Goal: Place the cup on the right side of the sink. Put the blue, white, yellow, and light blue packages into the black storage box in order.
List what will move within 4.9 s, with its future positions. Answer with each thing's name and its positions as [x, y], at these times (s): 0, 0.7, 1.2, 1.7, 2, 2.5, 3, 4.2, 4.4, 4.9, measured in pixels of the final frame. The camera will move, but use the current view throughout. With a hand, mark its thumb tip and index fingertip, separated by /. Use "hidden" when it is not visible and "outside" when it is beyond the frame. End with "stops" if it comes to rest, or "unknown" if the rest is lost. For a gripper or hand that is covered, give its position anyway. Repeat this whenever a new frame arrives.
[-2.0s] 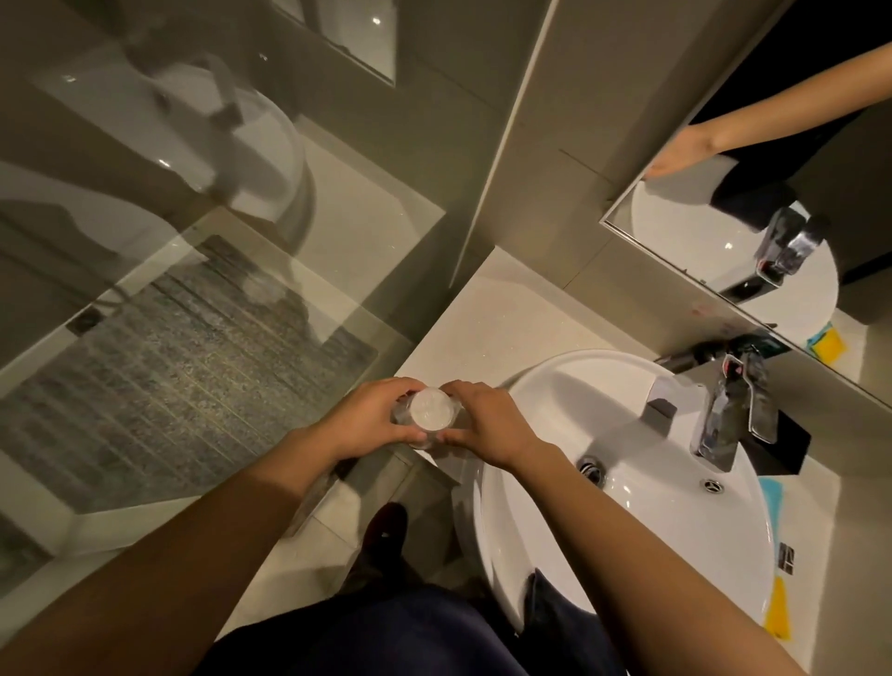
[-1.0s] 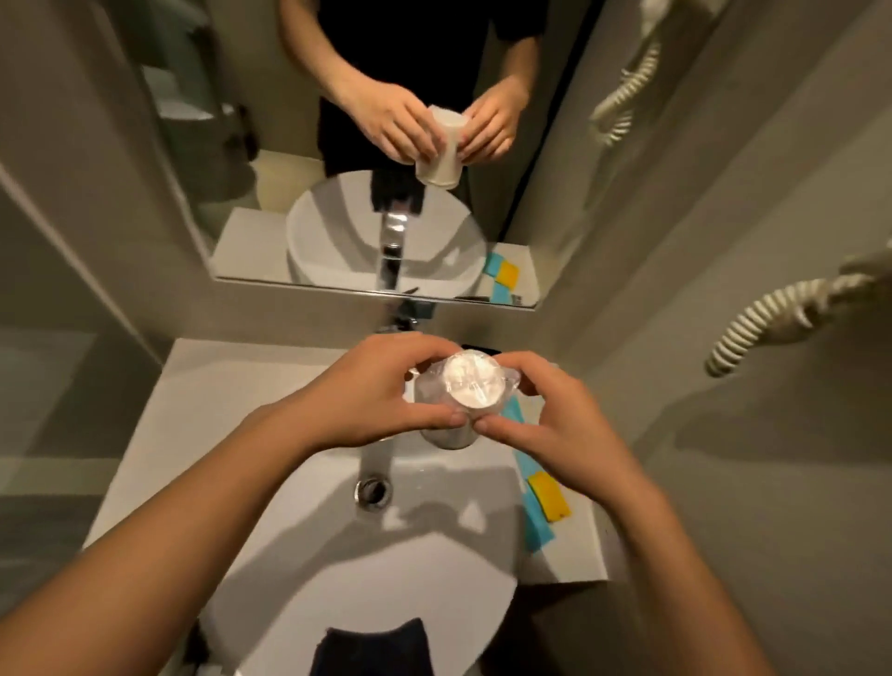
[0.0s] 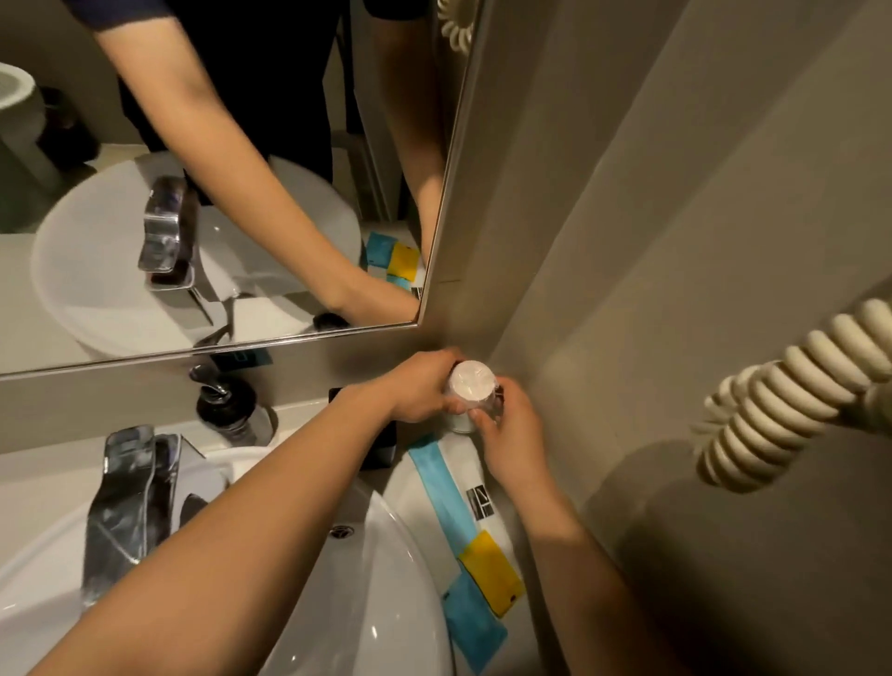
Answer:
long blue package: [443, 492] [443, 492] [434, 484] [434, 492] [448, 475] [347, 352] [356, 364] [340, 383] stops
left hand: [466, 411]/[464, 372] [462, 411]/[452, 372] [321, 476]/[277, 452] [330, 486]/[257, 458] stops
right hand: [472, 411]/[482, 380] [480, 423]/[494, 404] [435, 500]/[454, 488] [439, 491]/[451, 498] [450, 461]/[453, 463] [355, 356]/[358, 356] [367, 373]/[370, 379] [369, 382]/[369, 397] [392, 387]/[395, 401] [478, 509]/[494, 500]

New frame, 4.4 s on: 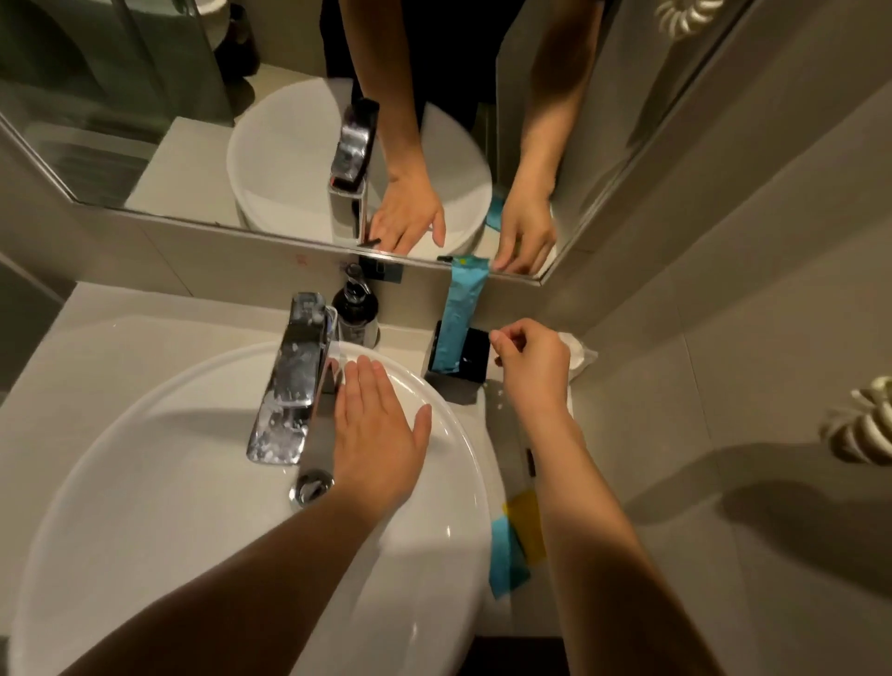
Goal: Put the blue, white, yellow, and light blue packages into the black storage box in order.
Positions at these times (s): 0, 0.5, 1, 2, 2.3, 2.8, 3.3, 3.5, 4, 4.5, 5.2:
long white package with black logo: [531, 460] [536, 457] [537, 448] [483, 324] [481, 323] stops
small yellow package: [524, 524] [524, 524] [524, 524] [524, 524] [524, 524] [524, 524] [517, 514] [516, 509] [532, 411] [464, 353] [449, 359]
right hand: [498, 333]/[498, 346] [536, 468]/[551, 466] [549, 462]/[556, 466] [493, 326]/[492, 337] [491, 326]/[492, 333] [508, 343]/[509, 337] [522, 503]/[531, 494] [520, 507]/[526, 491] [563, 403]/[556, 411] [486, 346]/[482, 352] [469, 351]/[471, 343]

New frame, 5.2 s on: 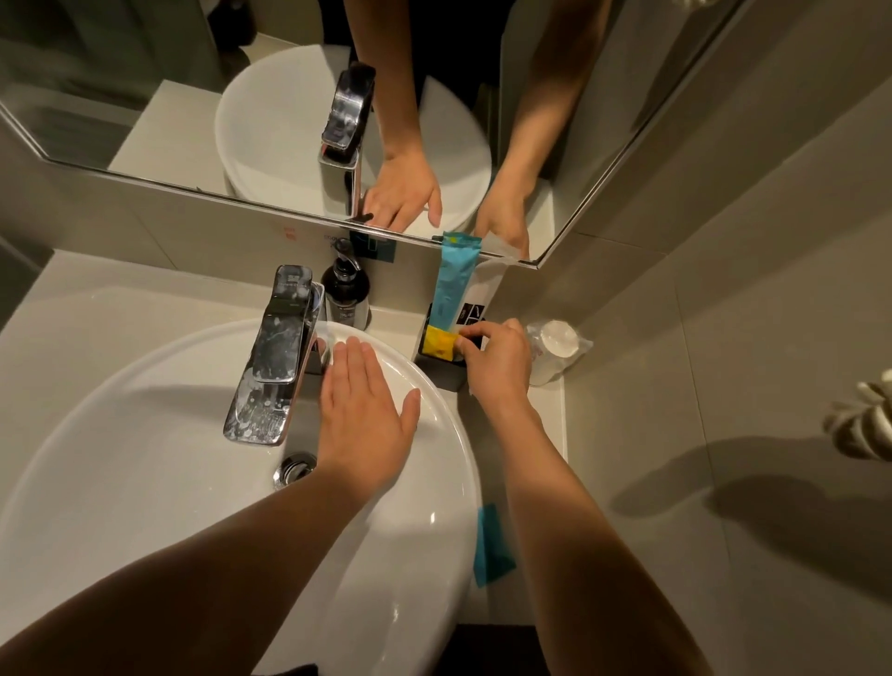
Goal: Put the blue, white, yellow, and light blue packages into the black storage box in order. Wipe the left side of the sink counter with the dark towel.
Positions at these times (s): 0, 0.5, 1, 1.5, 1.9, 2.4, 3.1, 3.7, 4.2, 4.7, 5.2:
small light blue package: [492, 546] [490, 546] [489, 541] [515, 354] [461, 326] [446, 348] stops
left hand: [411, 387]/[359, 341] [412, 389]/[360, 346] [412, 389]/[360, 344] [412, 389]/[359, 344] [409, 388]/[359, 343] [410, 388]/[359, 342] [415, 389]/[359, 343] [235, 656]/[239, 607] outside outside outside
right hand: [461, 335]/[463, 327] [507, 511]/[512, 502] [501, 513]/[506, 514] [548, 347]/[543, 358] [485, 316]/[482, 324] [467, 339]/[465, 348] [462, 384]/[461, 381] outside/[312, 652] outside [202, 653]/[219, 662] outside

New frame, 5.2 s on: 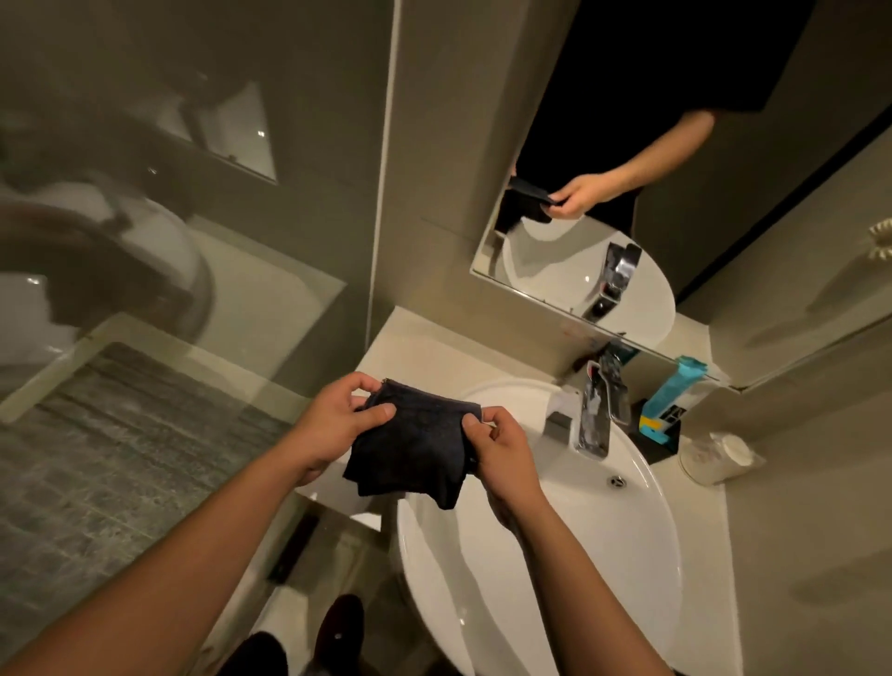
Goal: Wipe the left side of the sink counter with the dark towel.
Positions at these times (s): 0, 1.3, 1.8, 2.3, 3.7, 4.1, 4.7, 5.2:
dark towel: [414, 445] [408, 332] [401, 343] [369, 389] [325, 488] [403, 336] [456, 341] [436, 355]
left hand: [397, 411]/[385, 402] [442, 358]/[423, 323] [415, 363]/[421, 349] [381, 412]/[390, 399] [292, 448]/[319, 454] [390, 292]/[404, 310] [466, 357]/[474, 364] [440, 378]/[452, 381]
right hand: [466, 418]/[466, 429] [470, 381]/[516, 372] [471, 382]/[515, 374] [468, 385]/[514, 378] [454, 391]/[513, 377] stops

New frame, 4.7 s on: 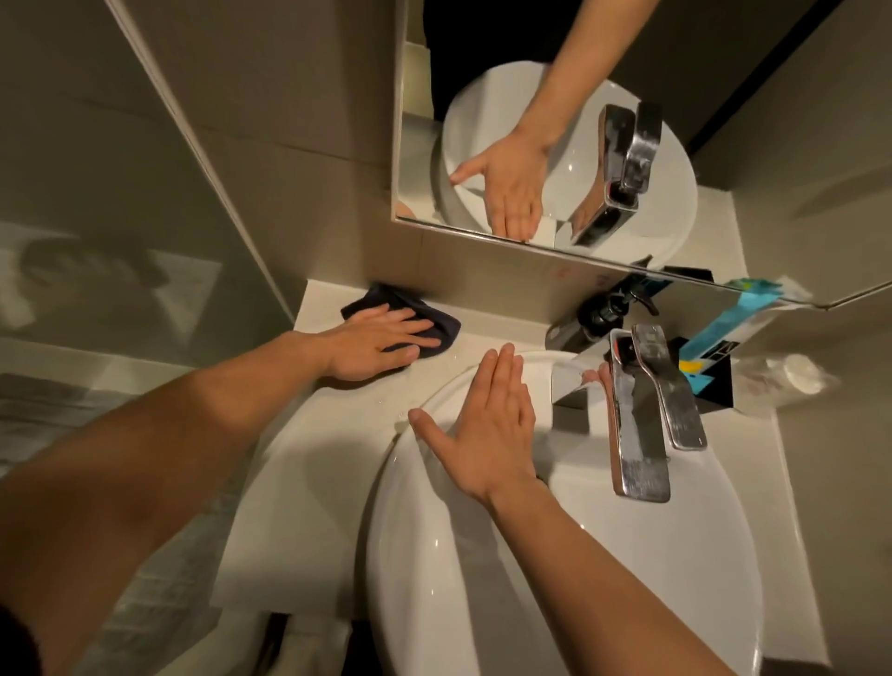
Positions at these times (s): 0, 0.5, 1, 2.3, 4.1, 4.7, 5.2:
dark towel: [404, 319] [382, 346] [350, 398] [305, 581] [458, 341] [401, 389] [352, 475]
left hand: [424, 348]/[439, 340] [394, 382]/[413, 374] [369, 439]/[391, 425] [357, 638]/[364, 584] [456, 376]/[474, 360] [408, 412]/[425, 384] [365, 504]/[381, 465]
right hand: [417, 406]/[498, 349] [417, 408]/[497, 351] [417, 411]/[496, 355] [416, 415]/[497, 359] [418, 406]/[502, 350] [419, 411]/[500, 355] [402, 477]/[470, 412]

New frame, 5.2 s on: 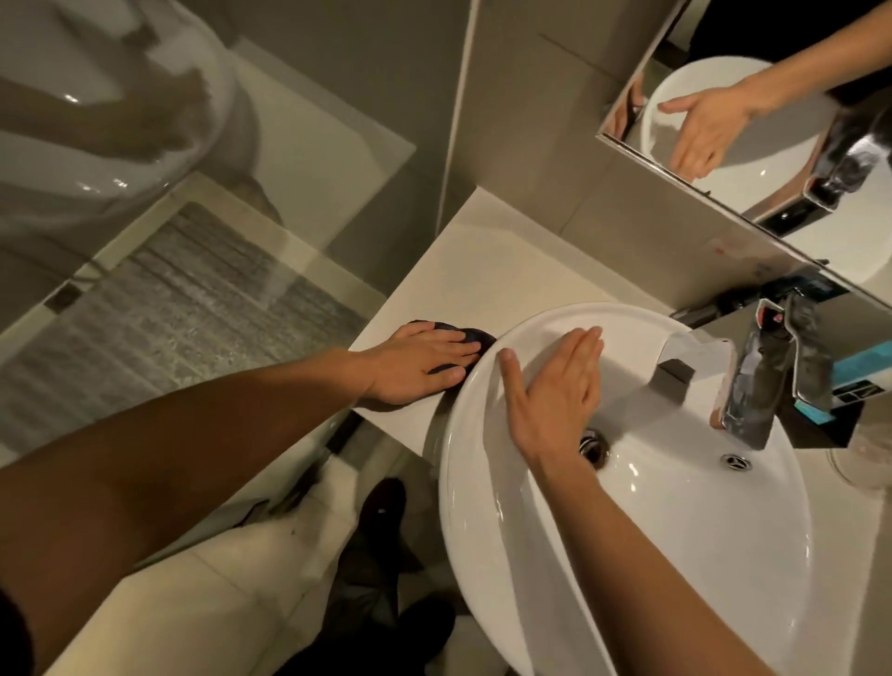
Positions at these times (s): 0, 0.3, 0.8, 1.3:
dark towel: [459, 344] [428, 389] [389, 538] outside
left hand: [462, 368]/[482, 350] [437, 414]/[452, 386] [401, 489]/[420, 512] [439, 648]/[515, 655]
right hand: [511, 350]/[584, 331] [485, 428]/[532, 395] [492, 510]/[511, 469] outside

